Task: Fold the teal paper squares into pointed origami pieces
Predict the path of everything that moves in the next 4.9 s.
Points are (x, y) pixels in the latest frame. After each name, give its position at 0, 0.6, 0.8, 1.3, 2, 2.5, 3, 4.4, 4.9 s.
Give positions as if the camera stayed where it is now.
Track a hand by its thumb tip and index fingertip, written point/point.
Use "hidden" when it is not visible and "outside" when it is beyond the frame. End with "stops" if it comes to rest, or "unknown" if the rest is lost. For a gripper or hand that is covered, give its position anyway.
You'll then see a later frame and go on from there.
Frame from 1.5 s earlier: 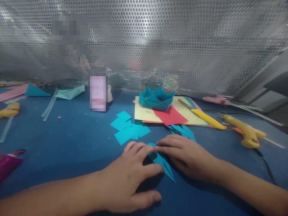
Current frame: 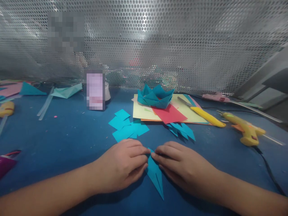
left hand: (147, 164)/(148, 167) (144, 163)/(149, 166) (144, 163)/(150, 163) (143, 163)/(149, 165) (142, 161)/(149, 162) (139, 163)/(143, 166) (138, 163)/(140, 167) (148, 171)/(154, 160) (147, 171)/(157, 164)
right hand: (161, 163)/(151, 161) (161, 164)/(151, 161) (161, 164)/(151, 161) (161, 164)/(151, 162) (161, 164)/(147, 160) (161, 165)/(148, 163) (161, 164)/(149, 163) (164, 154)/(157, 155) (162, 154)/(156, 155)

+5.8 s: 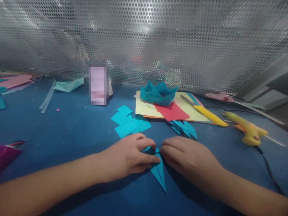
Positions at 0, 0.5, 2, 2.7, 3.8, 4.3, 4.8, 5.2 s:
teal folded origami paper: (158, 167) (157, 167) (160, 168) (160, 169) (171, 159) (170, 157) stops
left hand: (151, 164)/(160, 162) (149, 163)/(159, 161) (151, 164)/(152, 162) (152, 164)/(151, 157) (157, 164)/(167, 157) (155, 161)/(166, 156) (155, 159)/(165, 155) (154, 159)/(165, 154)
right hand: (165, 151)/(165, 156) (171, 152)/(168, 158) (171, 157)/(159, 158) (170, 152)/(157, 144) (169, 144)/(163, 147) (170, 144)/(165, 146) (170, 145)/(167, 147) (168, 144)/(166, 149)

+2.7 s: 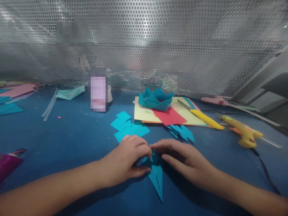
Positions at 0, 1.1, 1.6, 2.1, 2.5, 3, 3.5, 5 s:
teal folded origami paper: (156, 172) (166, 162) (165, 160) stops
left hand: (148, 168)/(148, 160) (153, 167)/(162, 161) (151, 165)/(161, 160) (151, 163)/(161, 158) (151, 163)/(160, 158) (152, 162)/(161, 158) (152, 162)/(161, 158) (151, 162)/(159, 156)
right hand: (164, 155)/(152, 148) (164, 148)/(158, 151) (165, 148)/(160, 150) (166, 149)/(162, 151) (163, 148)/(162, 153) (164, 150)/(160, 153) (164, 150)/(160, 154) (166, 152)/(159, 155)

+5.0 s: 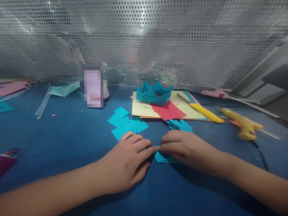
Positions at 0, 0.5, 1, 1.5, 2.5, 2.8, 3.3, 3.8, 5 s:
teal folded origami paper: (163, 158) (162, 156) (162, 156) (163, 158) (164, 157) (164, 157) (158, 158) (157, 154) (153, 155)
left hand: (149, 161)/(157, 154) (148, 161)/(158, 153) (148, 161)/(158, 155) (148, 164)/(160, 154) (147, 162)/(157, 151) (147, 164)/(157, 154) (145, 165)/(158, 150) (143, 163)/(147, 161) (142, 166)/(152, 172)
right hand: (165, 149)/(157, 152) (169, 150)/(163, 152) (168, 148)/(166, 152) (173, 152)/(166, 154) (168, 150)/(158, 150) (175, 151)/(169, 155) (165, 173)/(162, 160) (164, 160)/(161, 160) (159, 157)/(159, 162)

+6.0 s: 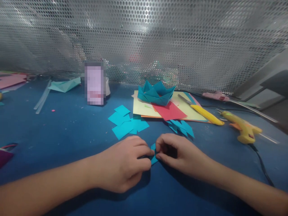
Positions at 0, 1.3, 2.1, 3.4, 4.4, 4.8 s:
teal folded origami paper: (154, 154) (154, 156) (156, 156) (162, 164) (161, 165) (159, 164)
left hand: (141, 168)/(147, 172) (139, 170)/(148, 173) (145, 179)/(156, 170) (154, 173)/(156, 171) (154, 175)/(152, 170) (148, 173)/(156, 164)
right hand: (160, 154)/(160, 154) (161, 155)/(159, 156) (160, 155)/(156, 150) (165, 158)/(165, 160) (163, 158)/(162, 163) (164, 159)/(162, 164)

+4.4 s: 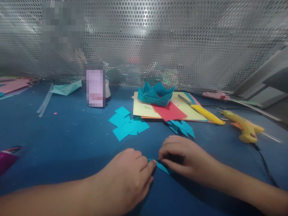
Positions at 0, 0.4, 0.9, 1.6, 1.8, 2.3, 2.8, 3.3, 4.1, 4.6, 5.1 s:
left hand: (153, 175)/(152, 170) (147, 173)/(155, 164) (147, 172)/(154, 166) (149, 170)/(152, 163) (149, 170)/(151, 163) (147, 168)/(143, 171) (149, 171)/(154, 169) (144, 173)/(153, 170) (142, 166)/(148, 168) (146, 170)/(151, 176) (144, 172)/(161, 177)
right hand: (162, 158)/(162, 163) (163, 159)/(161, 165) (168, 159)/(158, 163) (171, 167)/(160, 166) (170, 167)/(161, 167) (171, 168)/(164, 171) (169, 170)/(171, 173) (172, 168)/(170, 170) (169, 166)/(161, 166) (166, 167)/(157, 167) (168, 170)/(166, 171)

